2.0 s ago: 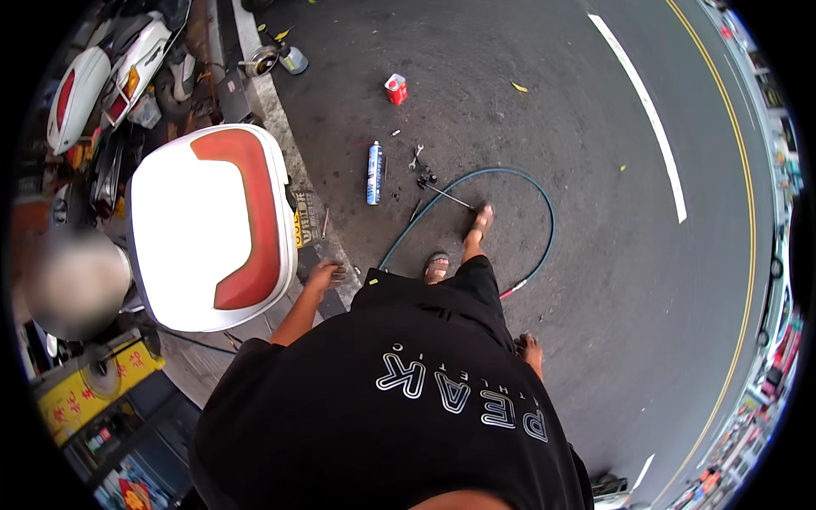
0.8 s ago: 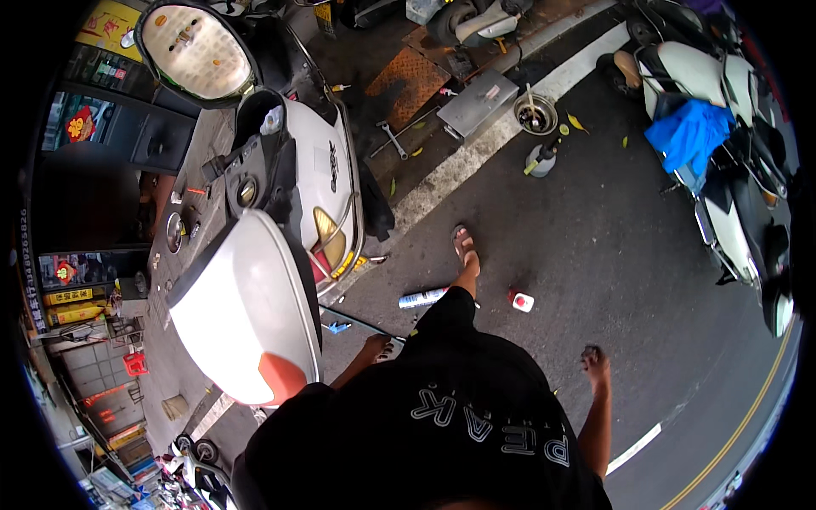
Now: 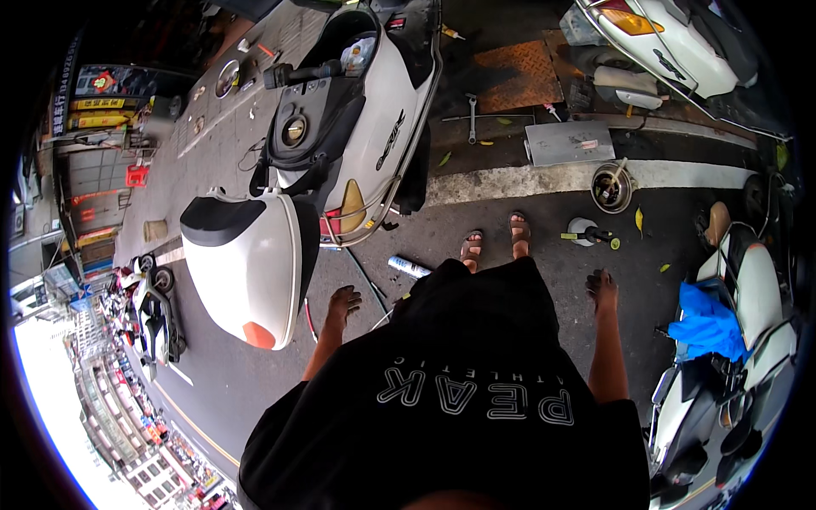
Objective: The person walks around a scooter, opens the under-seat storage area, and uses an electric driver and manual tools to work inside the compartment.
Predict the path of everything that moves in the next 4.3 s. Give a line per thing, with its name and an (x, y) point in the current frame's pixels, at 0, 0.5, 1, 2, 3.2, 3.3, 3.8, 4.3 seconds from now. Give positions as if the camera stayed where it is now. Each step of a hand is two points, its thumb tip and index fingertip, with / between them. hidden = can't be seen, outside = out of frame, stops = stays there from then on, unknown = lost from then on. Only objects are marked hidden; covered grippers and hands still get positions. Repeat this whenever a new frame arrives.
left hand: (352, 287)/(355, 287) (406, 318)/(408, 313) (413, 394)/(418, 391) (461, 422)/(466, 416) (324, 412)/(329, 409) (317, 408)/(321, 405) (268, 360)/(270, 360) (196, 265)/(198, 262)
right hand: (603, 269)/(594, 270) (598, 254)/(597, 257) (537, 203)/(540, 209) (429, 228)/(434, 227) (298, 303)/(307, 305) (267, 298)/(276, 299) (317, 264)/(323, 265) (279, 233)/(282, 238)

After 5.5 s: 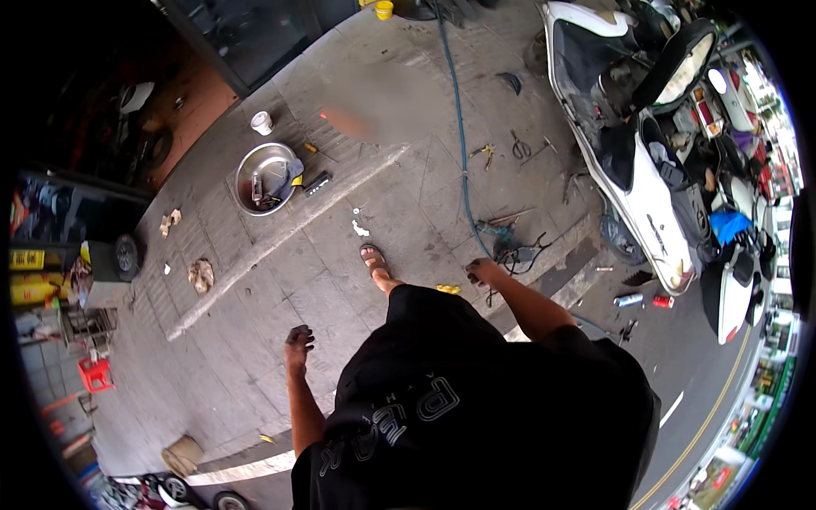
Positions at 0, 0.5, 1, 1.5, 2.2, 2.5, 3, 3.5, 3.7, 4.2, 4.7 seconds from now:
grey and yellow cloth: (293, 172) (293, 172) (293, 172) (298, 182) (261, 206) (278, 200) stops
left hand: (306, 333)/(307, 328) (262, 323)/(267, 324) (221, 287)/(228, 291) (247, 356)/(254, 363) (215, 293)/(220, 300) (207, 251)/(212, 253) (218, 165)/(222, 166) (224, 197)/(228, 199) (232, 203)/(235, 203) (277, 207)/(281, 207) (275, 201)/(278, 199)
right hand: (469, 267)/(471, 271) (376, 177)/(379, 181) (329, 180)/(335, 183) (317, 175)/(320, 175) (290, 206)/(294, 206) (387, 185)/(391, 190) (339, 282)/(339, 285) (366, 269)/(369, 271) (379, 257)/(381, 257) (403, 319)/(402, 320) (399, 307)/(395, 310)

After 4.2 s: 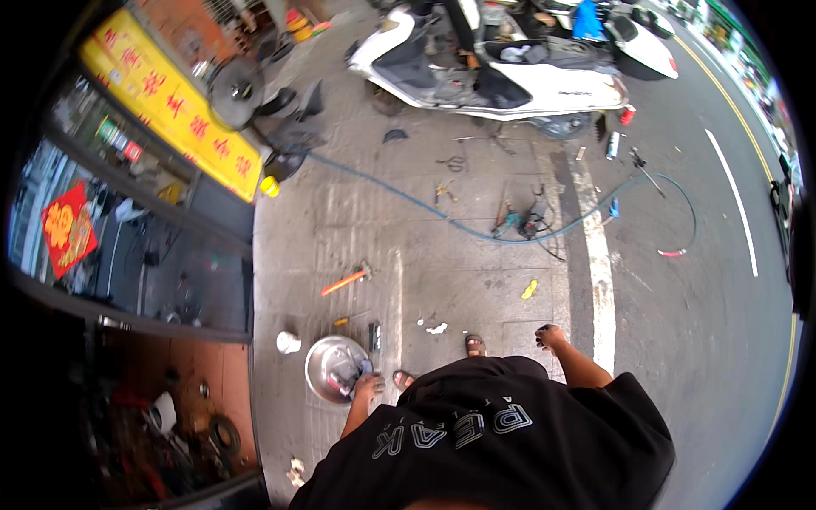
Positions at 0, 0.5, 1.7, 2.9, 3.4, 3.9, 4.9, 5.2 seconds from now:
left hand: (380, 375)/(381, 373) (375, 373)/(374, 371) (375, 348)/(375, 346) (378, 407)/(379, 406) (356, 389)/(354, 389) (371, 411)/(373, 412) (385, 426)/(388, 425) (363, 405)/(364, 403)
right hand: (537, 332)/(537, 335) (526, 330)/(526, 335) (541, 364)/(539, 367) (527, 320)/(527, 326) (536, 321)/(535, 326) (526, 305)/(525, 311) (550, 343)/(549, 349) (544, 342)/(540, 348)

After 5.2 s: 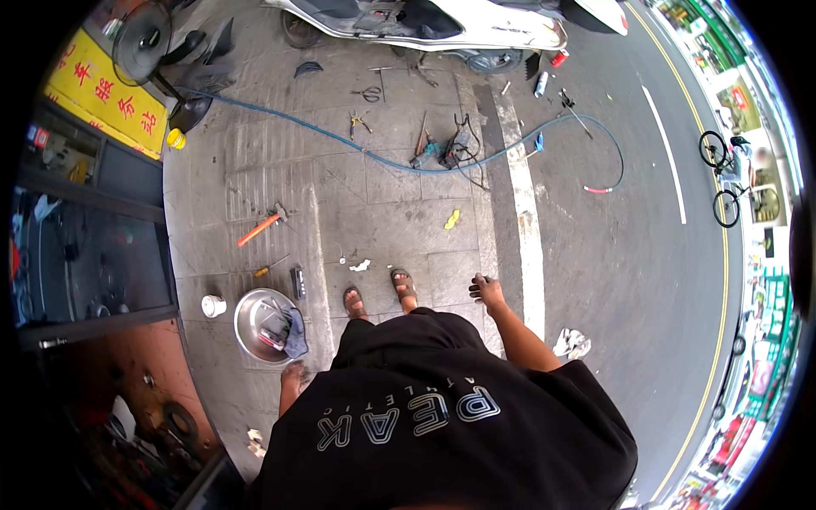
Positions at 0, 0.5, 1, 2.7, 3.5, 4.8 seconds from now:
long screwdriver with black and yellow handle: (583, 125) (583, 125) (583, 125) (583, 125) (583, 125) (606, 119)
left hand: (301, 361)/(303, 358) (276, 323)/(275, 321) (313, 318)/(312, 318) (506, 155)/(500, 152) (578, 116)/(573, 120) (596, 121)/(591, 127)
right hand: (478, 278)/(474, 283) (467, 317)/(465, 320) (496, 324)/(492, 327) (611, 227)/(607, 230) (621, 146)/(619, 151) (604, 125)/(601, 123)

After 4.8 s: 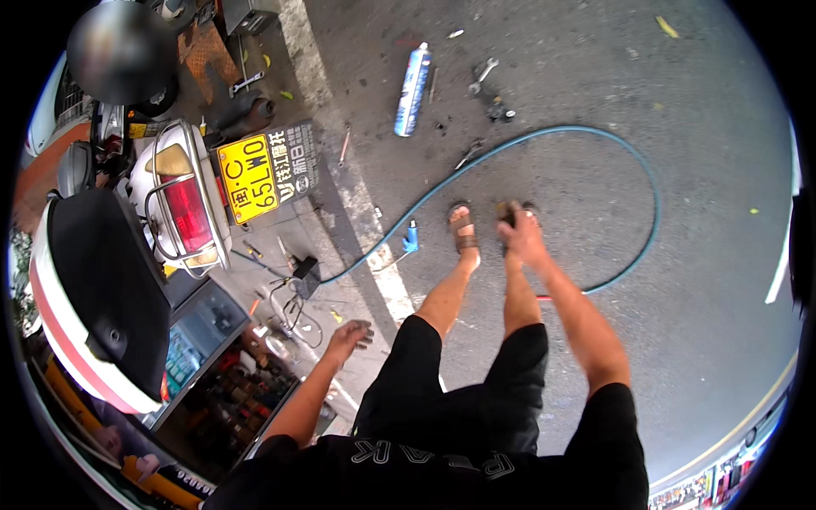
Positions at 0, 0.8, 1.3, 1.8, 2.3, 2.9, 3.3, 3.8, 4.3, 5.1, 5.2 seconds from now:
long screwdriver with black and yellow handle: (510, 214) (418, 486) (394, 445) (325, 430) (300, 425) (272, 393) (245, 365) (233, 354) (217, 330) (141, 264) (133, 229)
left hand: (365, 327)/(369, 324) (392, 249)/(397, 249) (366, 299)/(383, 306) (302, 356)/(313, 353) (334, 346)/(344, 343) (325, 372)/(329, 368) (288, 388)/(287, 380) (316, 376)/(318, 371) (358, 397)/(360, 392) (280, 351)/(286, 347) (242, 337)/(248, 332)
right hand: (499, 231)/(511, 206) (488, 484)/(489, 474) (449, 463)/(445, 441) (352, 454)/(332, 439) (305, 472)/(318, 450) (264, 419)/(281, 405) (232, 389)/(246, 376) (217, 371)/(228, 358) (201, 335)/(209, 328) (134, 279)/(136, 267) (126, 247)/(129, 235)

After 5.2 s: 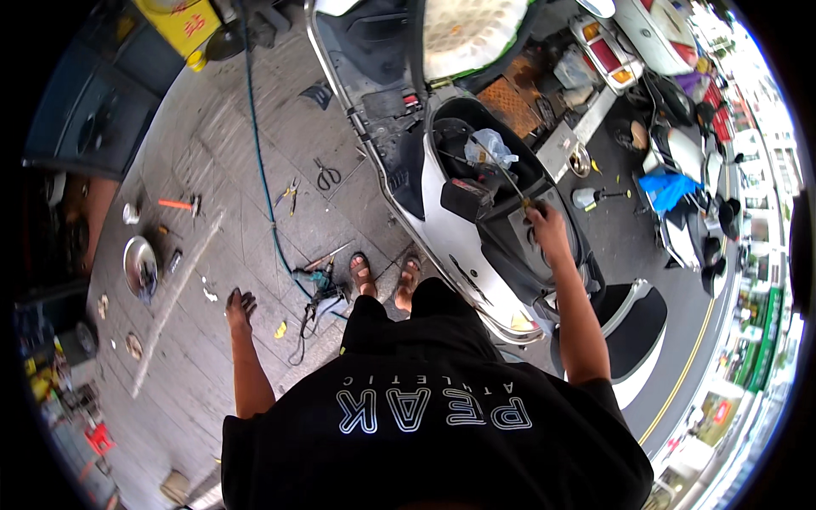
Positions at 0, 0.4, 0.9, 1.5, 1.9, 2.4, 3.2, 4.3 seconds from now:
long screwdriver with black and yellow handle: (513, 185) (494, 150) (506, 147) (502, 150) (495, 148) (493, 151) (486, 153) (454, 131)
left hand: (239, 290)/(241, 287) (284, 212)/(282, 211) (315, 186)/(314, 189) (364, 93)/(364, 99) (356, 112)/(356, 119) (385, 90)/(386, 96) (385, 130)/(385, 135) (412, 140)/(412, 148)
right hand: (529, 211)/(530, 208) (505, 161)/(505, 161) (519, 158)/(514, 160) (521, 161)/(513, 163) (507, 160)/(505, 163) (509, 159)/(505, 162) (494, 149)/(491, 156) (457, 143)/(462, 140)

